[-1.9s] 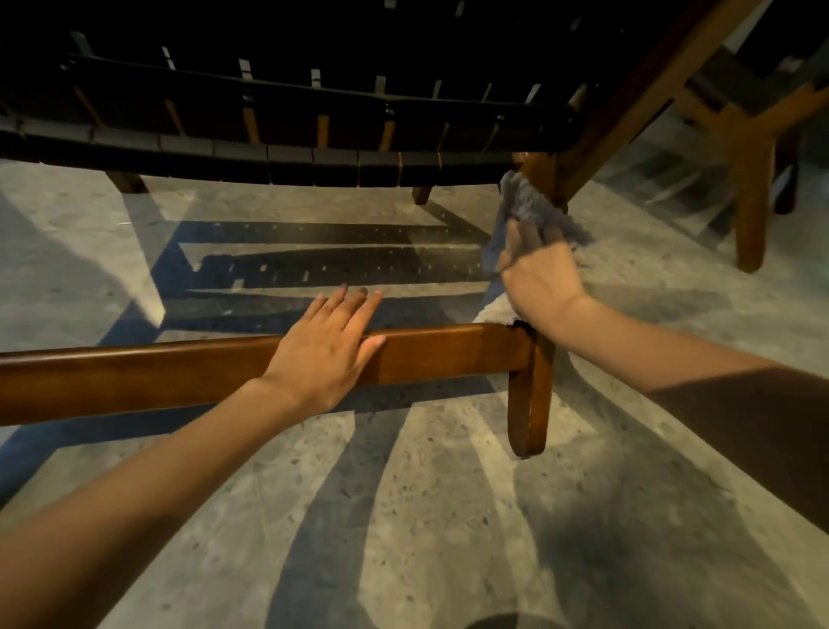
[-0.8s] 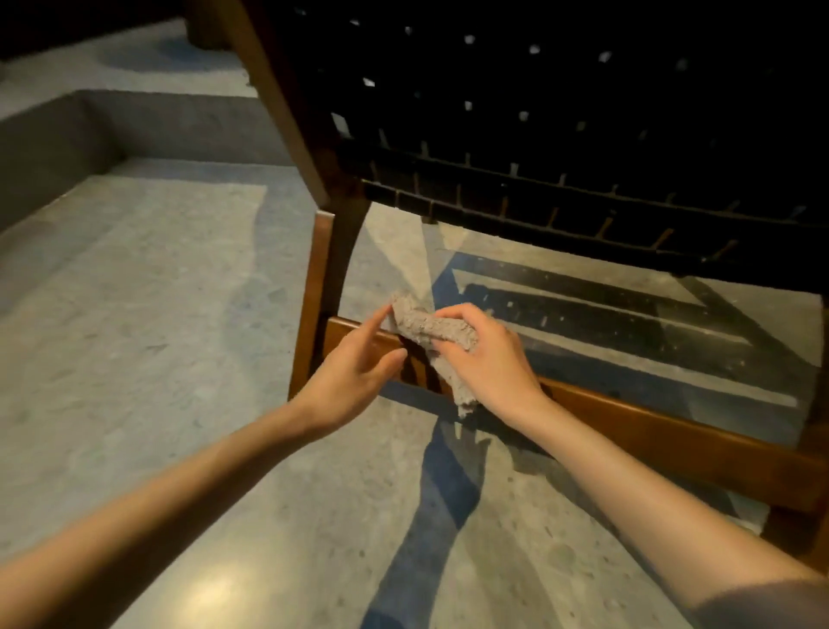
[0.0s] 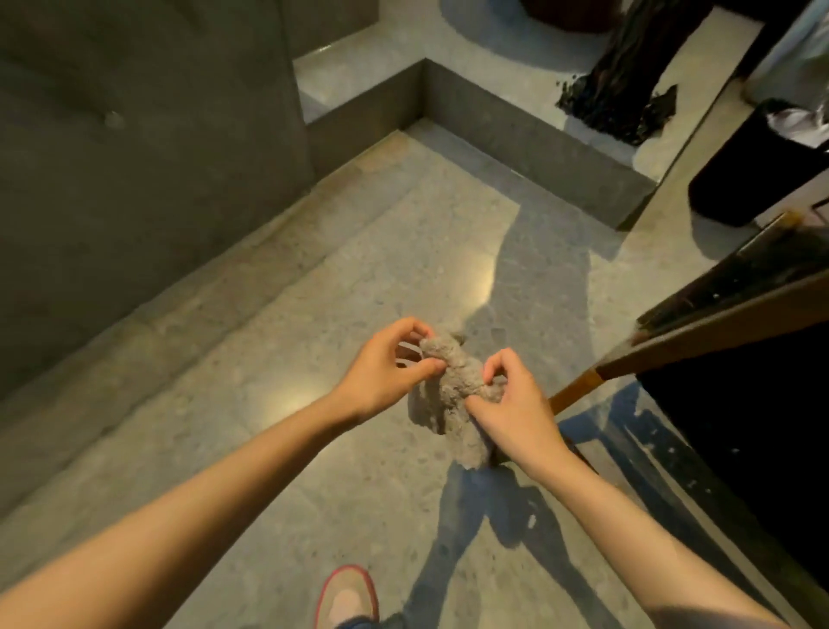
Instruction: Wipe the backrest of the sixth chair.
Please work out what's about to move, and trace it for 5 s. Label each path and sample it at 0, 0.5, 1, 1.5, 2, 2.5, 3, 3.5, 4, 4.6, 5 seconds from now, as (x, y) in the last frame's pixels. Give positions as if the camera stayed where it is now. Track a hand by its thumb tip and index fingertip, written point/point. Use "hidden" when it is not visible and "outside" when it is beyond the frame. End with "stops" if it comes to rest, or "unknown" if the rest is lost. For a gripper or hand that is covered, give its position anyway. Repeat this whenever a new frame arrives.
gray cleaning cloth: (456, 390) outside outside outside outside outside outside outside outside outside outside
left hand: (441, 364)/(439, 347) outside outside outside outside outside outside outside outside (797, 298)/outside (793, 347)/outside
right hand: (467, 399)/(483, 383) (335, 18)/outside outside outside outside outside outside outside outside outside outside

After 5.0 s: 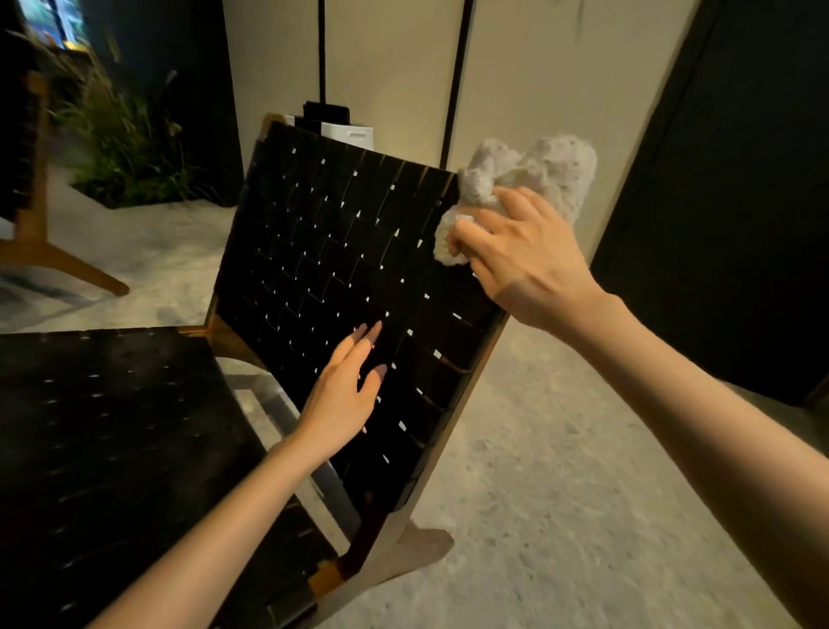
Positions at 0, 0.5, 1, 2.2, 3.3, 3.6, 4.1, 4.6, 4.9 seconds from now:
gray cleaning cloth: (521, 188) (395, 425) (398, 392) (376, 354) (460, 254) (527, 248) (535, 284) (528, 244) (520, 242)
left hand: (383, 363)/(382, 316) (286, 529)/(288, 481) (271, 558)/(260, 516) (273, 519)/(270, 486) (323, 411)/(324, 372) (436, 313)/(421, 262) (511, 228)/(503, 203) (528, 176)/(534, 156) (541, 211)/(537, 168)
right hand: (471, 245)/(466, 235) (358, 488)/(317, 453) (361, 449)/(352, 427) (334, 389)/(327, 373) (426, 273)/(414, 266) (487, 264)/(468, 234) (616, 253)/(609, 232) (580, 210)/(573, 165) (566, 213)/(571, 177)

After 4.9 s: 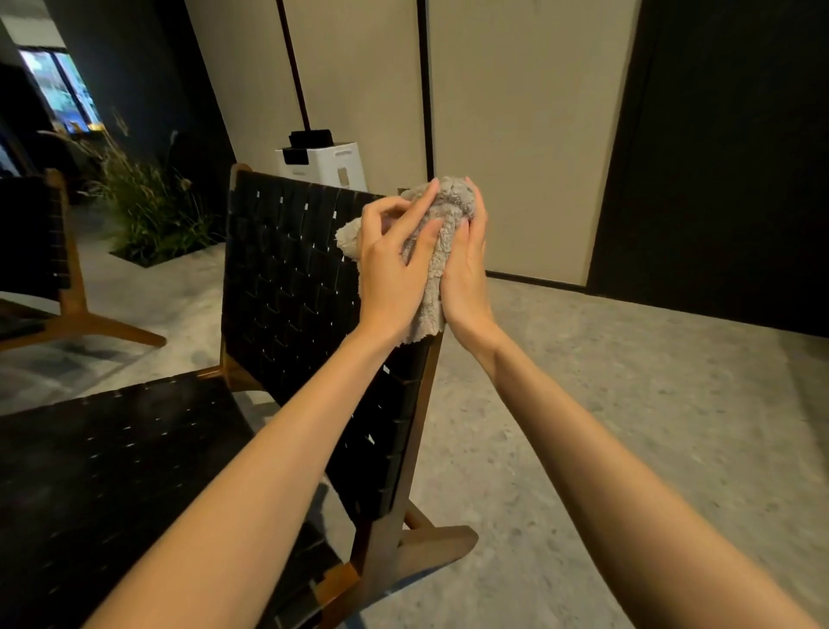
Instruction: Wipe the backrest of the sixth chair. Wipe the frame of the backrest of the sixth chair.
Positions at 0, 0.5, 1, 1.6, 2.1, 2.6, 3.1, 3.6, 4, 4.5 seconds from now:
gray cleaning cloth: (427, 253) (401, 390) (381, 517) (378, 516) (373, 563) (299, 602) outside outside outside outside
left hand: (435, 222)/(425, 182) (399, 384)/(386, 342) (377, 524)/(362, 482) (377, 515)/(361, 472) (363, 578)/(349, 532) (268, 615)/(268, 592) outside outside outside outside
right hand: (463, 218)/(465, 182) (421, 375)/(439, 338) (394, 505)/(421, 458) (408, 496)/(410, 455) (396, 544)/(386, 522) (319, 609)/(309, 549) outside outside outside outside

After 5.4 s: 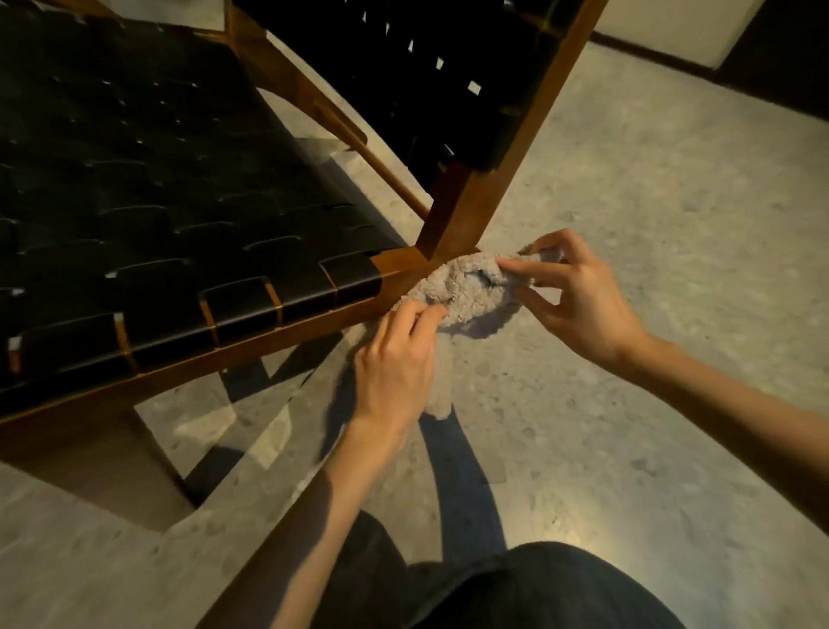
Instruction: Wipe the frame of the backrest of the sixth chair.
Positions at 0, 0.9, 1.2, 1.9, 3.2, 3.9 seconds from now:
gray cleaning cloth: (464, 298) (459, 280) (494, 294) (485, 297) (224, 378) outside
left hand: (429, 329)/(435, 309) (452, 300)/(437, 287) (488, 308)/(479, 292) (468, 304)/(448, 295) (195, 396)/(151, 394) outside
right hand: (516, 290)/(503, 262) (474, 259)/(467, 224) (505, 279)/(494, 254) (506, 282)/(500, 249) (277, 364)/(259, 353) outside

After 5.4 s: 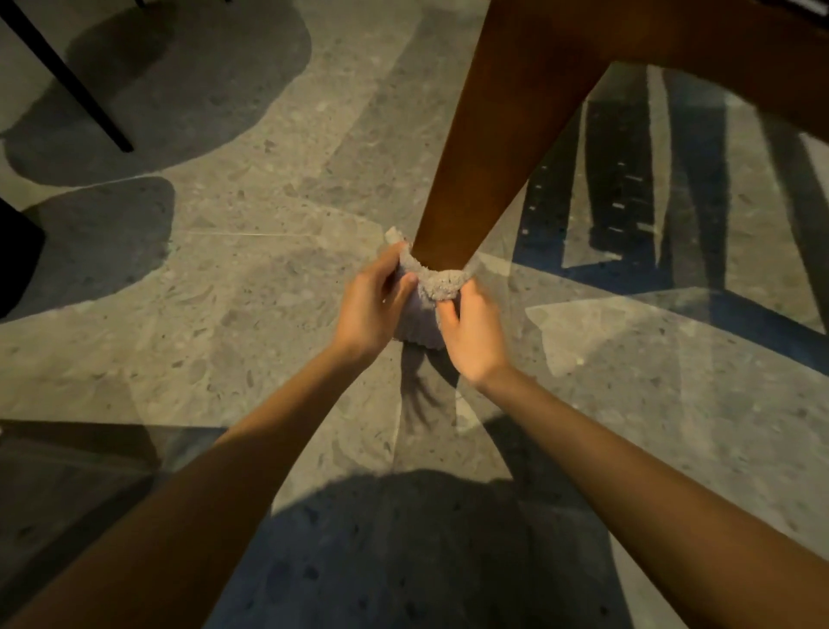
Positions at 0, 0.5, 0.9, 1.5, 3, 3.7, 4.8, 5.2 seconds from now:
gray cleaning cloth: (427, 296) (443, 269) (512, 130) (448, 268) outside outside outside outside
left hand: (409, 275)/(417, 271) (424, 241)/(431, 211) (486, 91)/(450, 52) (423, 252)/(425, 212) outside outside outside outside
right hand: (441, 292)/(442, 278) (448, 258)/(456, 243) (537, 135)/(530, 120) (455, 266)/(457, 254) outside outside outside outside

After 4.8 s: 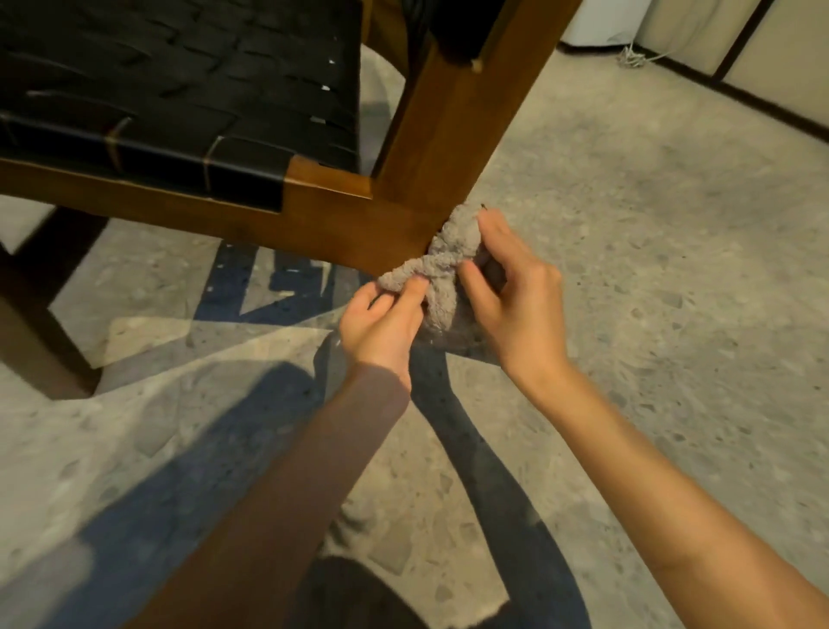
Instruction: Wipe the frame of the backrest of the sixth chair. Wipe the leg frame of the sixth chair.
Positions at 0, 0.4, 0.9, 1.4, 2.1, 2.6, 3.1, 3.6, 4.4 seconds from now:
gray cleaning cloth: (442, 263) (441, 265) (481, 352) (297, 392) hidden hidden hidden hidden outside
left hand: (426, 283)/(404, 266) (421, 281)/(391, 266) (460, 340)/(449, 332) (274, 362)/(263, 352) unknown
right hand: (462, 261)/(469, 212) (464, 264)/(483, 214) (505, 331)/(528, 310) (304, 368)/(321, 339) unknown

